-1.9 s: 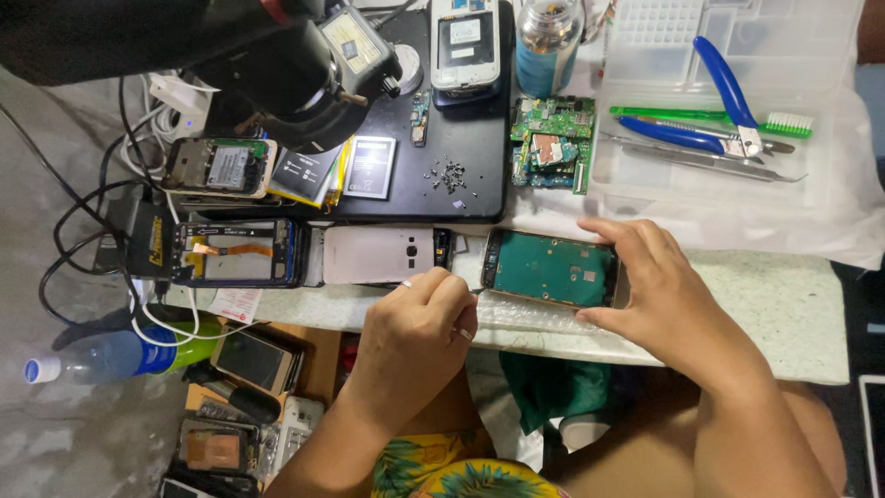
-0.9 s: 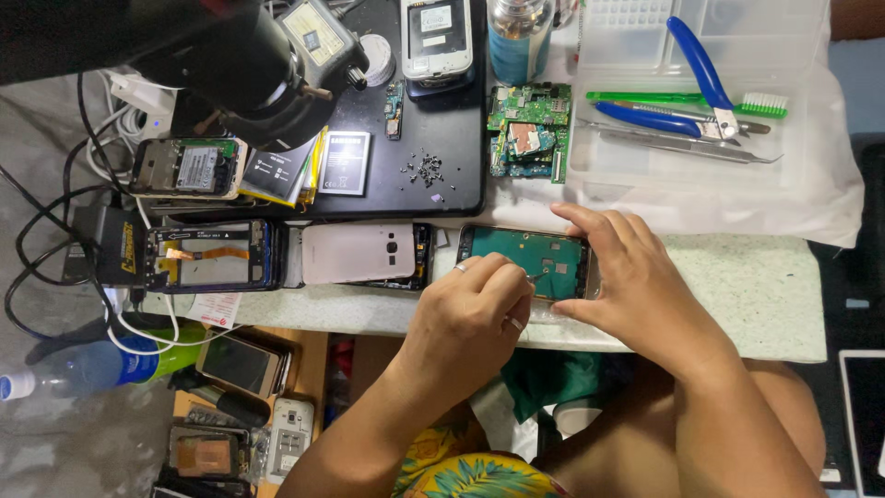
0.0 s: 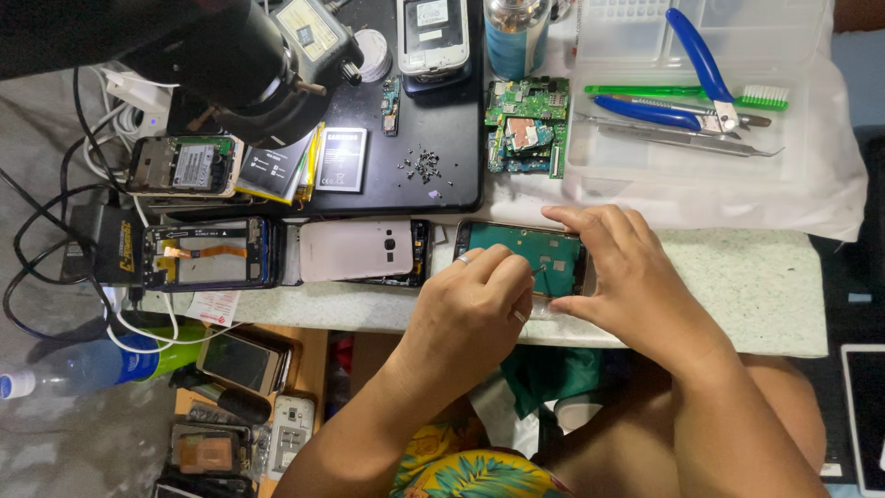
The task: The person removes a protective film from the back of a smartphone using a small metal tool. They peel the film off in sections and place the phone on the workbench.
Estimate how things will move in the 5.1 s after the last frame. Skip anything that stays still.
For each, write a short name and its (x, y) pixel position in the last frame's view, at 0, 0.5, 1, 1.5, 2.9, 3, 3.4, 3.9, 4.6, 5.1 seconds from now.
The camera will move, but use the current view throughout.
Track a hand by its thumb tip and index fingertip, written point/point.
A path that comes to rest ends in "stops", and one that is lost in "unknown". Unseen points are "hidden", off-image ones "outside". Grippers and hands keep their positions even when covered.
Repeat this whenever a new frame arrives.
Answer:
smartphone with green board back: (521, 259) (519, 255) (520, 257) (521, 256) (505, 254) stops
small pointed metal tool: (527, 290) (503, 285) (494, 286) (497, 286) hidden hidden hidden hidden hidden hidden
left hand: (524, 287)/(519, 286) (497, 303)/(490, 303) (489, 306)/(482, 306) (490, 306)/(484, 303) (544, 277)/(555, 261) (550, 277)/(573, 232) (552, 287)/(569, 240) (561, 292)/(572, 247) (567, 275)/(583, 246) (583, 260)/(598, 224)
right hand: (555, 309)/(549, 210) (549, 306)/(552, 207) (550, 309)/(554, 204) (551, 308)/(552, 203) (562, 307)/(560, 199) (559, 310)/(556, 202) (558, 305)/(552, 208) (556, 304)/(560, 221) (563, 302)/(564, 232) (563, 304)/(563, 238)

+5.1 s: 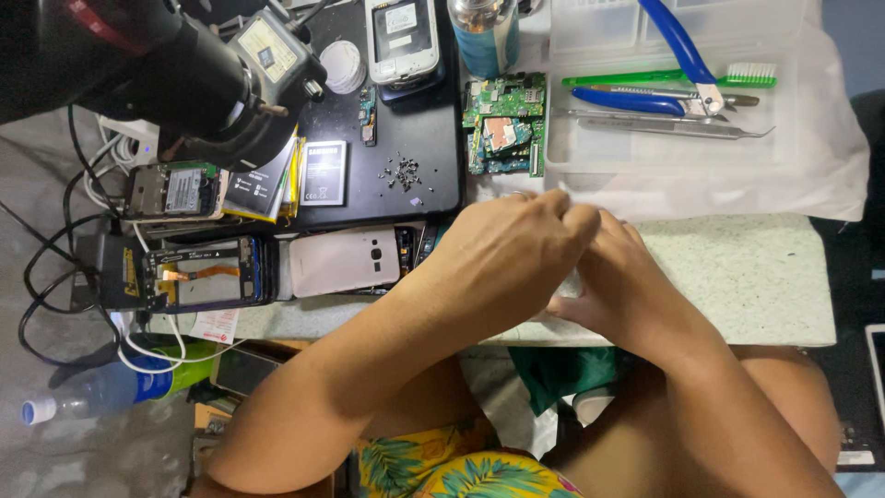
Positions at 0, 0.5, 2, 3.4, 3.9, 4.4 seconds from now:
left hand: (552, 263)/(564, 225) (558, 256)/(568, 220) (559, 234)/(565, 212) (581, 249)/(600, 217) (580, 238)/(604, 220) (565, 242)/(592, 227)
right hand: (544, 306)/(539, 239) (549, 302)/(542, 238) (528, 291)/(537, 240) (565, 248)/(570, 237) (604, 225)/(597, 198) (565, 250)/(570, 231)

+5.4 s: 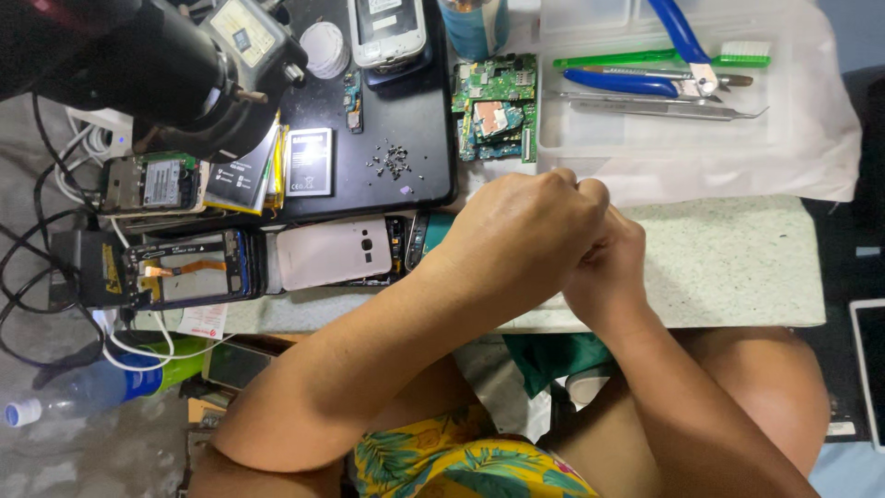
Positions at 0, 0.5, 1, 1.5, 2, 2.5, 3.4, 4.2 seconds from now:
left hand: (576, 232)/(573, 222) (562, 220)/(557, 207) (569, 232)/(585, 201) (580, 218)/(577, 204) (559, 233)/(572, 201) (566, 217)/(567, 204) (575, 218)/(579, 195) (562, 204)/(560, 184)
right hand: (545, 230)/(560, 230) (555, 234)/(555, 230) (554, 223)/(569, 220) (558, 233)/(560, 236) (553, 233)/(565, 214) (560, 225)/(559, 211) (551, 222)/(564, 218) (558, 226)/(556, 223)

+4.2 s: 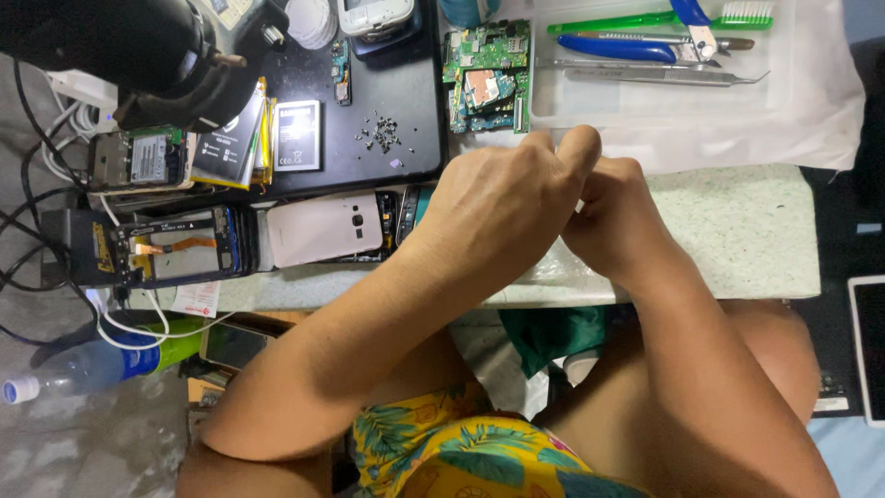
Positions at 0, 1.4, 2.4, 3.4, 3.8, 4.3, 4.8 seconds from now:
smartphone with green board back: (460, 230) hidden (467, 230) (467, 230) (487, 221) (509, 247) (527, 245)
small pointed metal tool: hidden hidden hidden (418, 248) (370, 256) (387, 262) (397, 267)
left hand: (558, 178)/(556, 157) (549, 210)/(565, 182) (550, 209)/(551, 163) (425, 248)/(405, 240) (381, 261)/(357, 256) (388, 268)/(368, 263) (406, 269)/(397, 266)
right hand: (555, 204)/(553, 201) (546, 213)/(551, 195) (544, 226)/(547, 197) (513, 288)/(516, 199) (538, 219)/(556, 178) (483, 226)/(470, 180) (523, 287)/(504, 211)

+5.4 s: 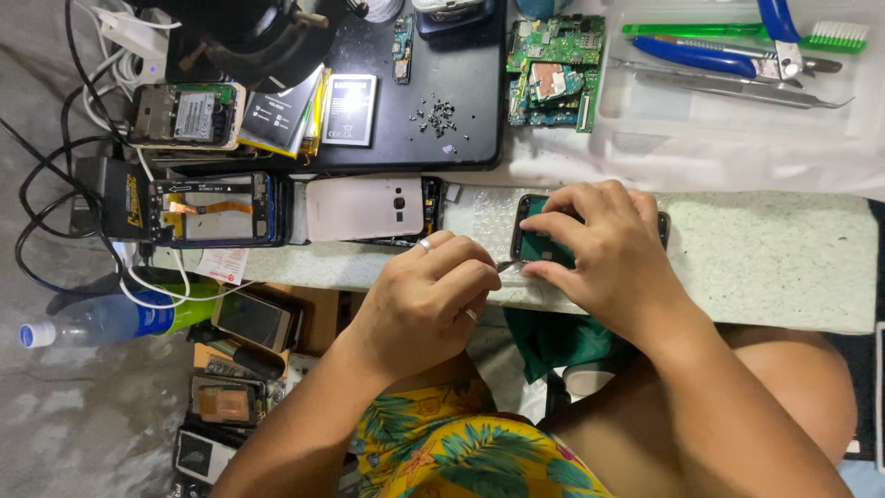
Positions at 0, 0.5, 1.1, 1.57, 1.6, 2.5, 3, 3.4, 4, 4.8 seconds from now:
left hand: (477, 293)/(488, 285) (470, 286)/(487, 277) (472, 287)/(488, 277) (476, 288)/(488, 283) (478, 288)/(488, 284) (535, 281)/(523, 271) (523, 295)/(502, 287) (529, 284)/(517, 277) (519, 252)/(531, 240) (511, 243)/(537, 224)
right hand: (528, 274)/(531, 228) (524, 269)/(529, 226) (526, 272)/(529, 228) (525, 269)/(528, 228) (525, 269)/(528, 228) (521, 258)/(528, 244) (519, 255)/(530, 244) (527, 251)/(525, 241) (522, 255)/(528, 257) (555, 242)/(533, 222)

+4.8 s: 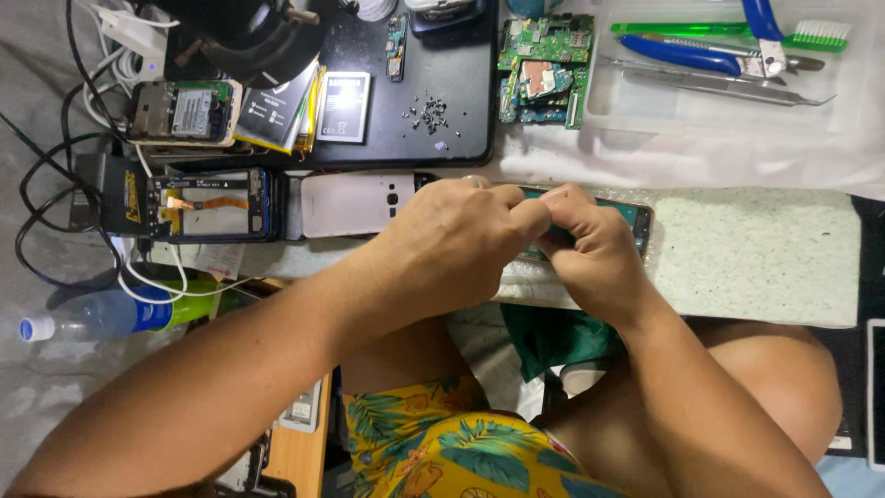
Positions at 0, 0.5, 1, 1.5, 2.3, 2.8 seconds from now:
left hand: (500, 242)/(525, 223) (507, 248)/(542, 219) (510, 250)/(543, 228) (506, 239)/(508, 214) (497, 232)/(494, 224) (468, 266)/(460, 270)
right hand: (546, 242)/(524, 223) (552, 235)/(530, 220) (564, 237)/(530, 203) (602, 182)/(615, 169) (516, 250)/(519, 239) (518, 248)/(520, 243)

